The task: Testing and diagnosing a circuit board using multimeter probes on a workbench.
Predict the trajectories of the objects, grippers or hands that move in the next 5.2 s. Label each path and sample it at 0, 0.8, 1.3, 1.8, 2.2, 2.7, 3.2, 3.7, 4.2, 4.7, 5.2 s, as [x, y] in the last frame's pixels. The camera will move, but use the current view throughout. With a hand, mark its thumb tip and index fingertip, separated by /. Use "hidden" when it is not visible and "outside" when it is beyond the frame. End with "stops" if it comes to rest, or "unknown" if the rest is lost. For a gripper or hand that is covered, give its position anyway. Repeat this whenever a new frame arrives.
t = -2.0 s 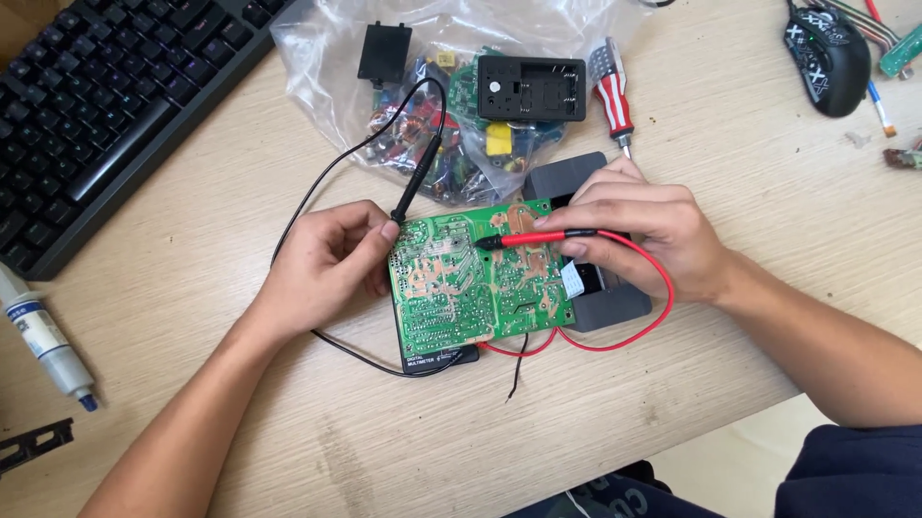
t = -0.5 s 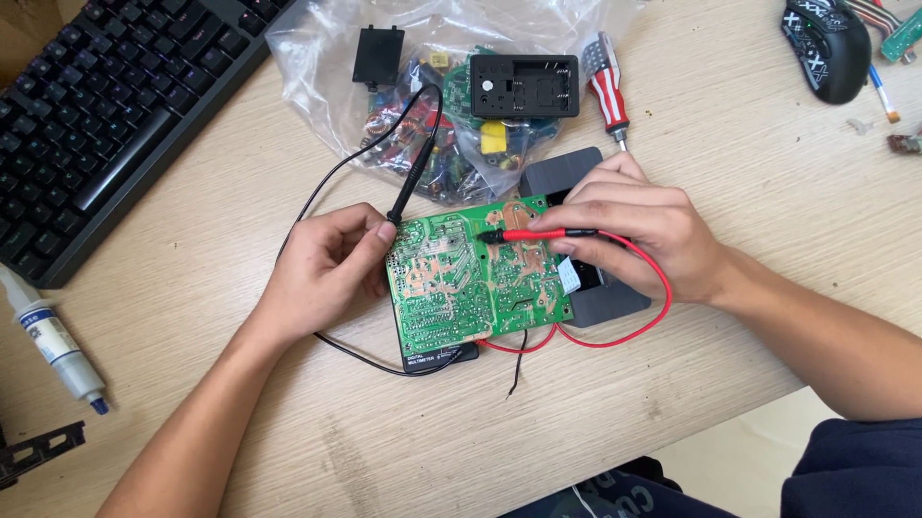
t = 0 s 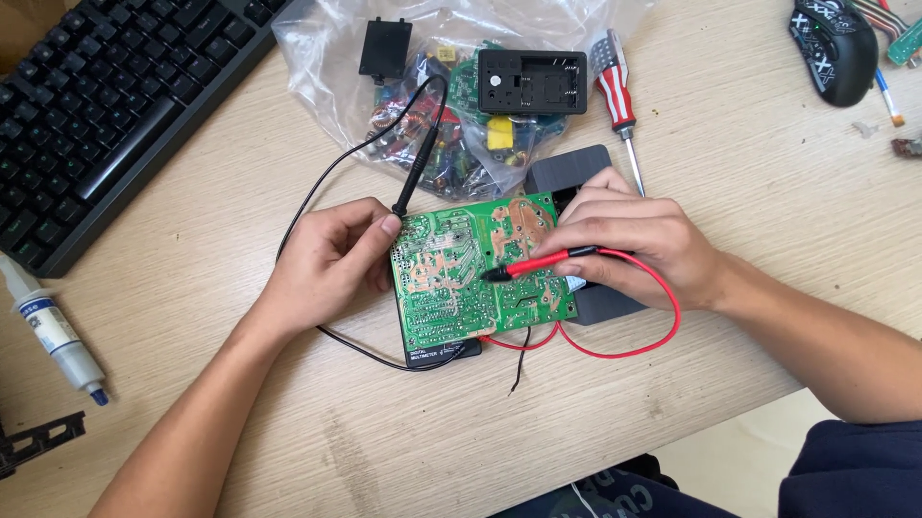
red multimeter probe: [540, 263] [572, 238] [553, 257] [564, 267] [548, 282] [550, 306] [553, 314] [551, 310] [542, 296] [538, 265] [556, 220]
right hand: [558, 275]/[539, 248] [562, 257]/[568, 232] [547, 274]/[528, 251] [558, 285]/[539, 263] [547, 301]/[525, 274] [544, 329]/[524, 301] [550, 334]/[528, 311] [552, 331]/[525, 308] [540, 317]/[519, 290] [537, 284]/[519, 259] [553, 234]/[539, 213]

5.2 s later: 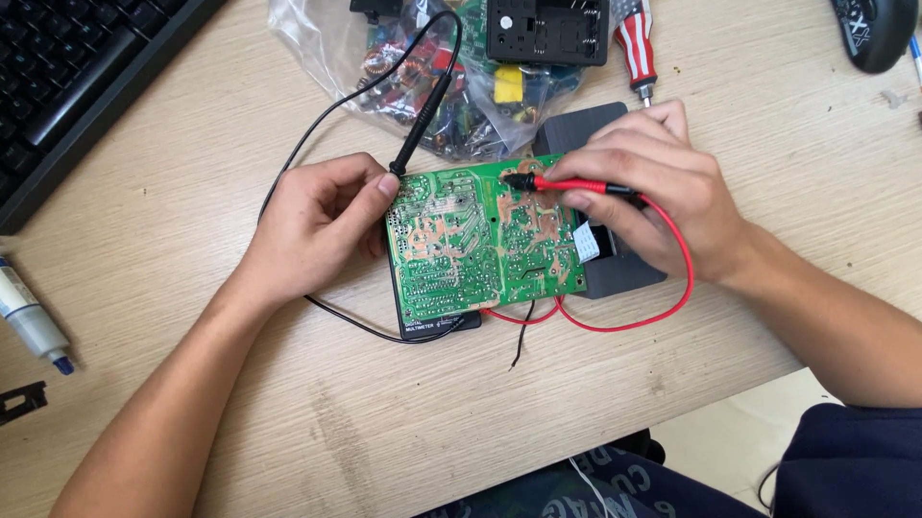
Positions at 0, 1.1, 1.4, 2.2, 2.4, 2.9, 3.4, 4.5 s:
red multimeter probe: [571, 184] [623, 177] [609, 181] [614, 185] [621, 185] [611, 188] [617, 195] [612, 207]
right hand: [567, 200]/[552, 177] [604, 171]/[606, 174] [594, 179]/[587, 176] [597, 182]/[596, 181] [603, 180]/[606, 182] [594, 190]/[592, 184] [600, 193]/[599, 188] [595, 207]/[594, 201]

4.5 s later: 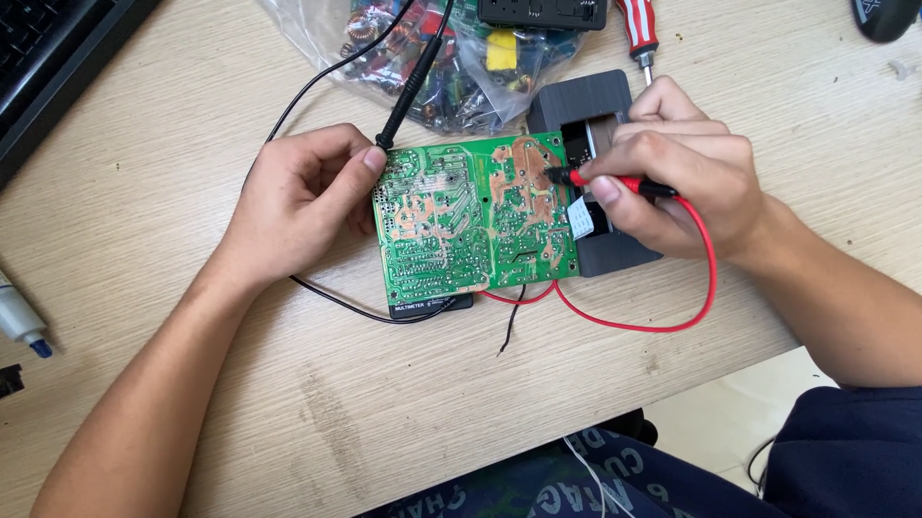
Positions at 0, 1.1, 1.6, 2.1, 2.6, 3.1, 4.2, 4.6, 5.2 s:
red multimeter probe: [611, 181] [612, 160] [613, 163] [610, 159] [600, 160] stops
right hand: [593, 181]/[591, 176] [593, 161]/[589, 149] [594, 161]/[591, 149] [590, 161]/[587, 145] [589, 159]/[577, 141] [585, 160]/[576, 140] [584, 158]/[575, 141] [584, 148]/[574, 131] [584, 160]/[573, 140]

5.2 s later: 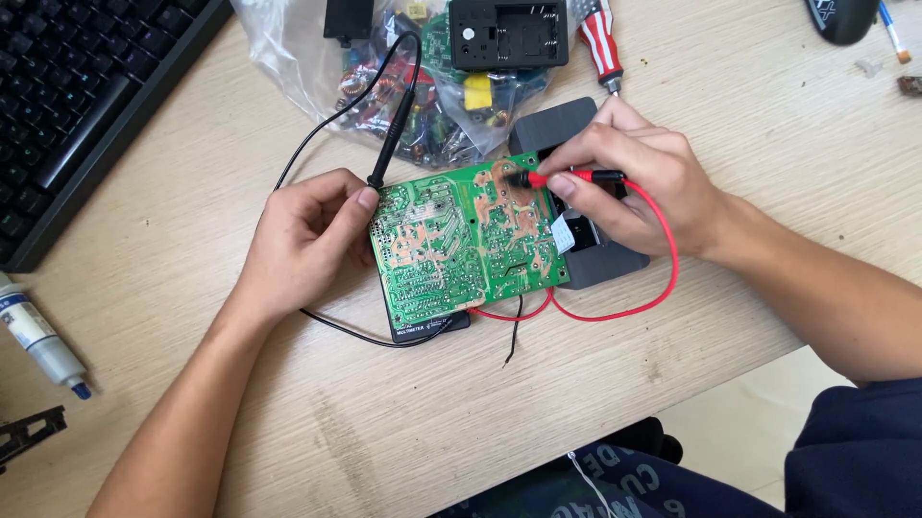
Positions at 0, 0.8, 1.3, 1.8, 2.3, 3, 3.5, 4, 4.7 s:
red multimeter probe: [566, 177] [556, 180] [556, 171] [566, 155] [555, 168] [554, 175] [557, 190] [570, 195] [571, 169]
right hand: [555, 183]/[545, 166] [549, 183]/[534, 171] [549, 173]/[537, 160] [560, 151]/[551, 148] [552, 168]/[539, 158] [549, 175]/[539, 166] [551, 189]/[538, 179] [559, 191]/[558, 186] [561, 165]/[551, 161]

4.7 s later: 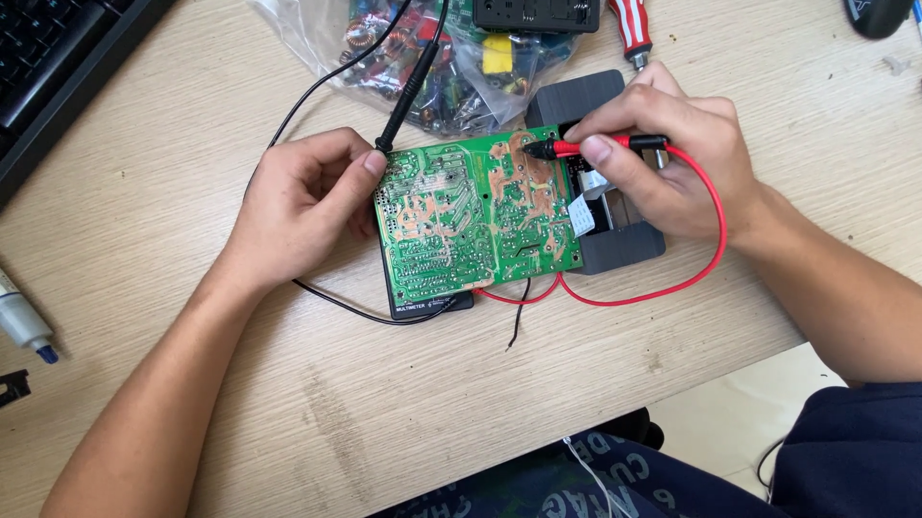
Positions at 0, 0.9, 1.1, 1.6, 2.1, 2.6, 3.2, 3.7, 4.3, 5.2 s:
red multimeter probe: [596, 145] [590, 148] [578, 143] [583, 135] [583, 139] [583, 155] [591, 146] [593, 147] [527, 163] [519, 164]
black multimeter probe: [409, 94] [409, 110] [394, 99] [389, 86] [384, 78] [386, 82] [368, 87] [327, 94] stops
left hand: [383, 159]/[370, 199] [385, 170]/[363, 205] [384, 173]/[364, 212] [396, 157]/[354, 196] [386, 138]/[359, 209] [389, 140]/[359, 208] [379, 145]/[380, 185] [360, 141]/[369, 140] [376, 127]/[369, 153] [381, 128]/[398, 164]
right hand: [586, 140]/[575, 136] [583, 148]/[570, 137] [562, 143]/[559, 140] [567, 127]/[564, 132] [565, 137]/[565, 143] [546, 151]/[557, 148] [565, 135]/[557, 146] [564, 133]/[556, 149] [498, 180]/[484, 163] [496, 180]/[477, 171]

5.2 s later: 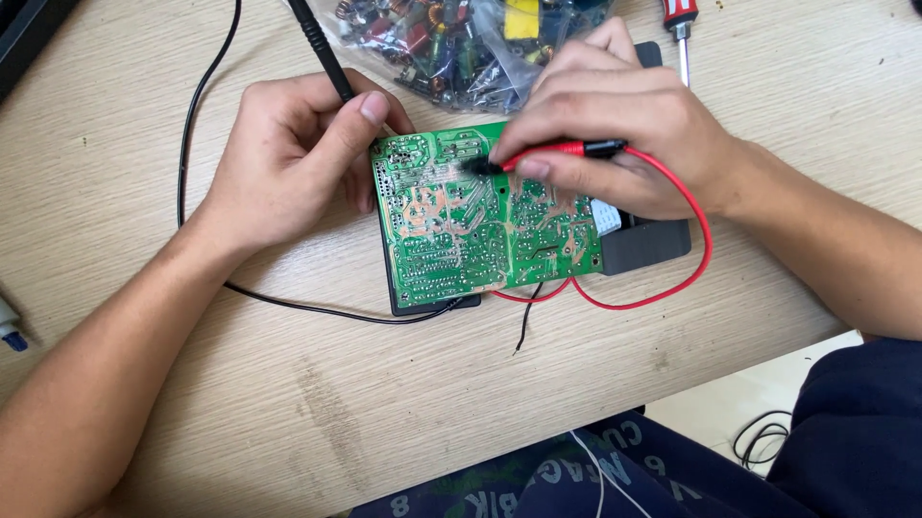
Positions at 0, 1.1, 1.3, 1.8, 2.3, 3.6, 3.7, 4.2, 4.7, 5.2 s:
red multimeter probe: [546, 152] [557, 154] [561, 153] [566, 159] [586, 157] [667, 125] [651, 126] [645, 113] [649, 111] [651, 119]
black multimeter probe: [323, 52] [320, 41] [319, 41] [326, 42] [309, 51] [300, 58] [314, 61] stops
left hand: [386, 100]/[404, 140] [388, 100]/[403, 141] [387, 101]/[403, 144] [393, 106]/[408, 142] [381, 102]/[402, 136] [380, 115]/[395, 138] [402, 143]/[393, 163] [404, 140]/[377, 178] stops
right hand: [519, 170]/[496, 157] [528, 161]/[505, 159] [531, 156]/[511, 153] [537, 167]/[522, 163] [559, 160]/[540, 161] [625, 99]/[612, 134] [612, 106]/[591, 118] [616, 84]/[587, 115] [624, 79]/[594, 114] [616, 88]/[593, 119]

